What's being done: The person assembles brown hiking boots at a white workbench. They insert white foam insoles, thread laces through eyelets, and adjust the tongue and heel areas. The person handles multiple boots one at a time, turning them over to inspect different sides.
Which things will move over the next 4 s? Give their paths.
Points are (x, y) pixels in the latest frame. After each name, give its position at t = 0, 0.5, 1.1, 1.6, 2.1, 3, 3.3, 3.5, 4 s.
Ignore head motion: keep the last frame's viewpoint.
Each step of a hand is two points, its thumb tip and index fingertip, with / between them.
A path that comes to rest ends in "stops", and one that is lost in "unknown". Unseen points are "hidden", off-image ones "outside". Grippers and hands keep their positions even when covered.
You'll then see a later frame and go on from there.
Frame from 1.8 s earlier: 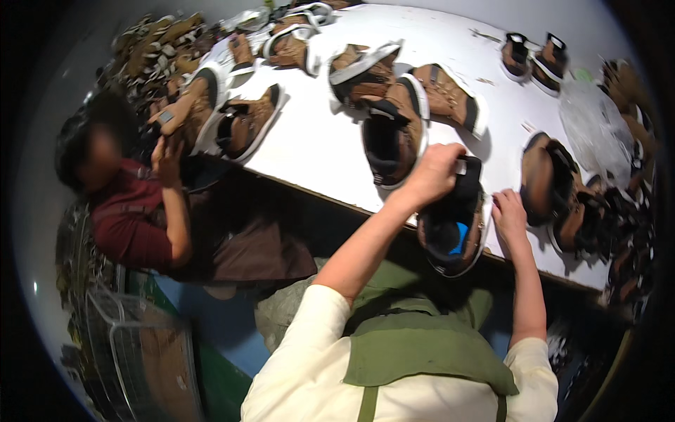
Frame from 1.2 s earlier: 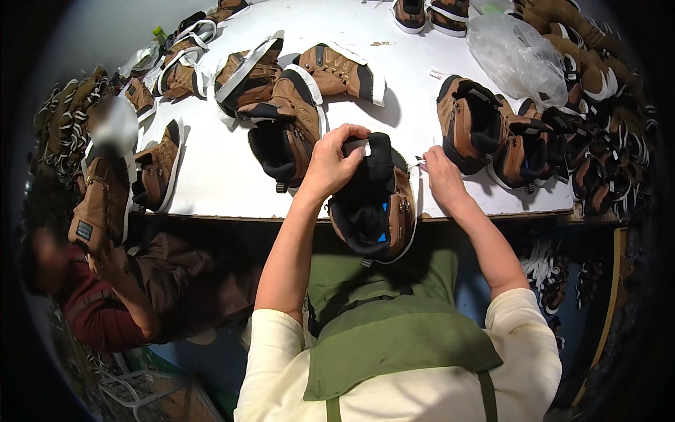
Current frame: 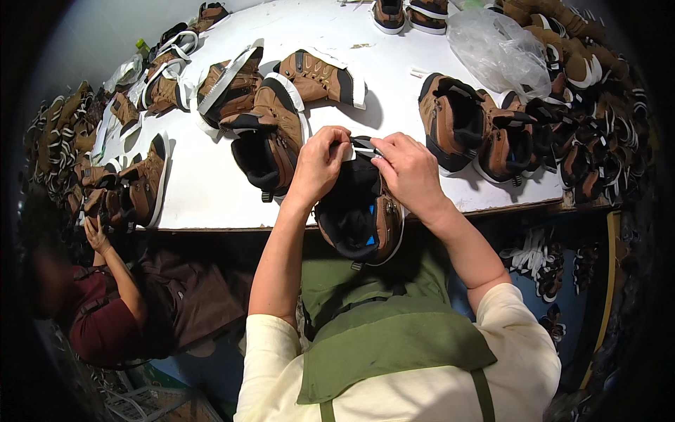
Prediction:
small thread snips: (368, 151) (362, 147) (362, 146) (406, 123) (396, 135) (394, 132) stops
left hand: (344, 144)/(342, 142) (345, 143)/(342, 142) (346, 144)/(342, 141) (340, 138)/(339, 137) (266, 186)/(283, 194) (336, 199)/(320, 177) (347, 165)/(338, 150) (346, 162)/(343, 154) (347, 160)/(346, 150)
right hand: (377, 161)/(375, 142) (372, 158)/(369, 144) (373, 152)/(370, 146) (403, 133)/(402, 128) (375, 143)/(376, 150) (374, 140)/(370, 146) (366, 141)/(367, 145) stops

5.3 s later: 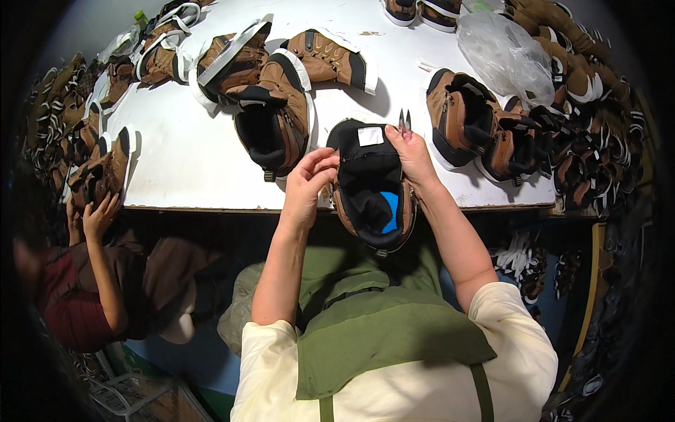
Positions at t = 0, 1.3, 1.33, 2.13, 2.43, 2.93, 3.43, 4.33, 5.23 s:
brown hiking boot: (371, 186) (369, 190) (369, 191) (369, 194) (371, 194) (372, 195) (379, 176) (385, 178) (414, 180)
small thread snips: (405, 123) (399, 125) (399, 125) (384, 156) (372, 150) (377, 153) (427, 146) (442, 176) (475, 209)
left hand: (332, 167)/(331, 150) (351, 153)/(352, 146) (351, 153)/(353, 146) (353, 152)/(353, 145) (355, 153)/(355, 144) (356, 153)/(358, 145) (365, 129)/(362, 123) (357, 168)/(350, 149) (222, 71)/(214, 70)
right hand: (388, 125)/(381, 136) (379, 128)/(377, 138) (379, 128)/(377, 138) (372, 163)/(374, 157) (371, 163)/(373, 154) (372, 154)/(375, 149) (411, 153)/(411, 143) (425, 188)/(424, 170) (459, 209)/(460, 192)

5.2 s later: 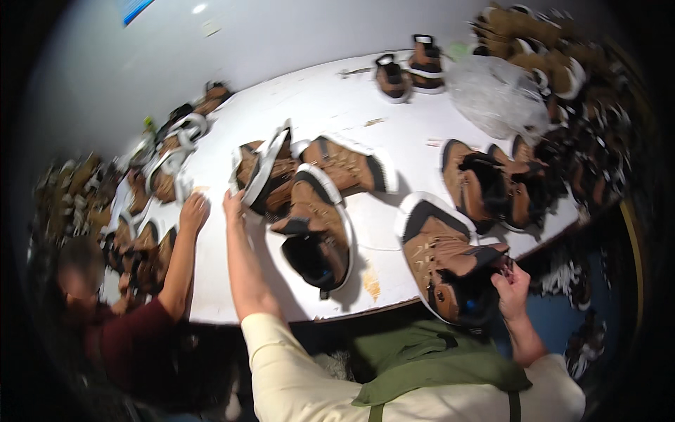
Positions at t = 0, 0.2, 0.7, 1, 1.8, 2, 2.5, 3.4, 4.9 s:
brown hiking boot: (448, 262) (436, 255) (441, 250) (455, 265) (454, 266) (461, 260) (447, 232) (487, 269) (477, 247)
small thread snips: (506, 269) (493, 263) (499, 252) (511, 259) (512, 272) (526, 260) (506, 220) hidden hidden
left hand: (246, 186)/(237, 184) (260, 177)/(257, 168) (280, 179)/(281, 168) (394, 214)/(399, 200) (382, 181)/(383, 173) (385, 179)/(382, 165) (401, 228)/(389, 215) (417, 262)/(409, 241) (33, 196)/(27, 186)
right hand: (493, 274)/(490, 258) (481, 268)/(478, 254) (484, 260)/(479, 248) (498, 267)/(493, 252) (500, 275)/(497, 269) (511, 264)/(507, 257) (496, 221)/(489, 212) (535, 258)/(533, 249) (511, 249)/(506, 240)

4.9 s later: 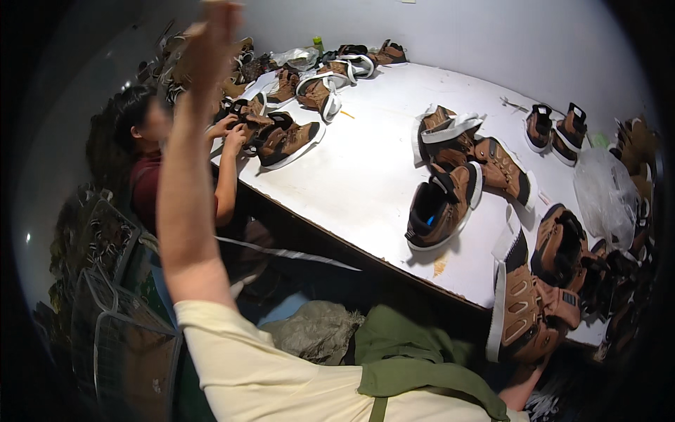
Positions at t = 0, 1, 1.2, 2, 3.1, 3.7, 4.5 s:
brown hiking boot: (524, 301) (541, 318) (536, 305) (522, 298) (508, 269) (500, 260) (510, 261)
small thread snips: hidden hidden hidden hidden hidden (516, 306) (534, 301)
long thin white lace: (285, 253) (391, 125) (369, 165) (403, 152) (385, 199) stops
left hand: (244, 14)/(240, 4) (391, 140)/(374, 123) (365, 199)/(354, 183) (400, 157)/(395, 151) (496, 259)/(497, 256) (488, 255)/(490, 244) (484, 273)/(490, 263)
right hand: (544, 321)/(546, 312) (540, 342)/(542, 335) (541, 341)/(542, 334) (544, 316)/(545, 308) (540, 296)/(538, 289) (500, 293)/(510, 301) (516, 291)/(519, 279)

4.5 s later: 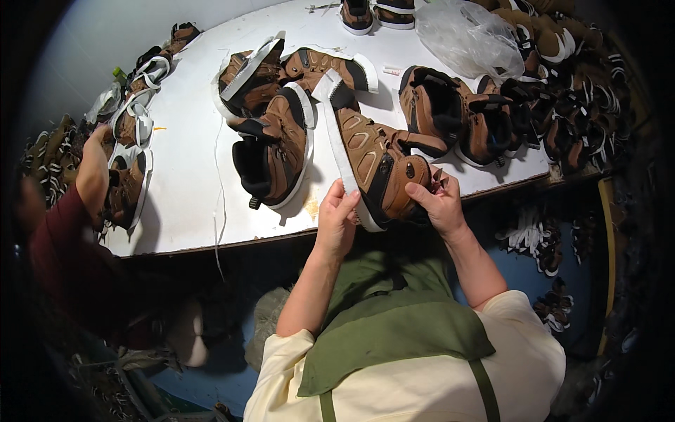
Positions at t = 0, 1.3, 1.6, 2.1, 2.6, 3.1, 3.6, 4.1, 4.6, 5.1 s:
brown hiking boot: (378, 158) (375, 180) (371, 179) (363, 182) (363, 191) (360, 197) (359, 196) (361, 200) (375, 197) (375, 199)
small thread snips: (436, 183) (443, 190) (433, 201) (428, 208) (422, 216) (416, 224) (413, 245) (417, 245) (405, 260) (411, 254)
left hand: (356, 190)/(358, 173) (331, 161)/(340, 147) (340, 165)/(324, 147) (350, 183)/(331, 162) (336, 191)/(333, 173) (336, 203)/(324, 188) (362, 222)/(358, 215) stops
right hand: (406, 186)/(403, 170) (413, 195)/(408, 182) (402, 209)/(400, 192) (386, 221)/(393, 218) (402, 203)/(403, 183) (391, 222)/(394, 195) (389, 242)/(391, 211) (393, 243)/(394, 213) (382, 255)/(381, 227) (380, 255)/(385, 228)

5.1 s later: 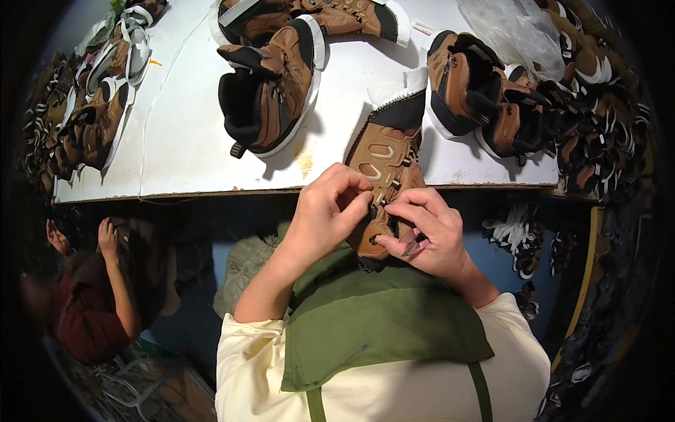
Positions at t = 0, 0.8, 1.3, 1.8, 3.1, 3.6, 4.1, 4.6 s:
brown hiking boot: (386, 171) (379, 175) (389, 181) (404, 186) (406, 186) (411, 167) (400, 168) (401, 168)
small thread snips: (416, 246) (418, 243) (451, 211) (447, 201) (430, 208) (463, 166) (439, 150) (441, 210)
left hand: (363, 194)/(361, 188) (344, 198)/(342, 187) (377, 180)/(373, 167) (395, 191)/(391, 173) (396, 192)/(393, 169) (392, 169)/(390, 152) (388, 179)/(399, 158) (391, 175)/(396, 160)
right hand: (379, 238)/(391, 209) (379, 234)/(387, 206) (416, 228)/(420, 186) (454, 215)/(456, 182) (434, 218)/(440, 190) (449, 174)/(454, 156) (426, 164)/(438, 139) (429, 215)/(442, 183)

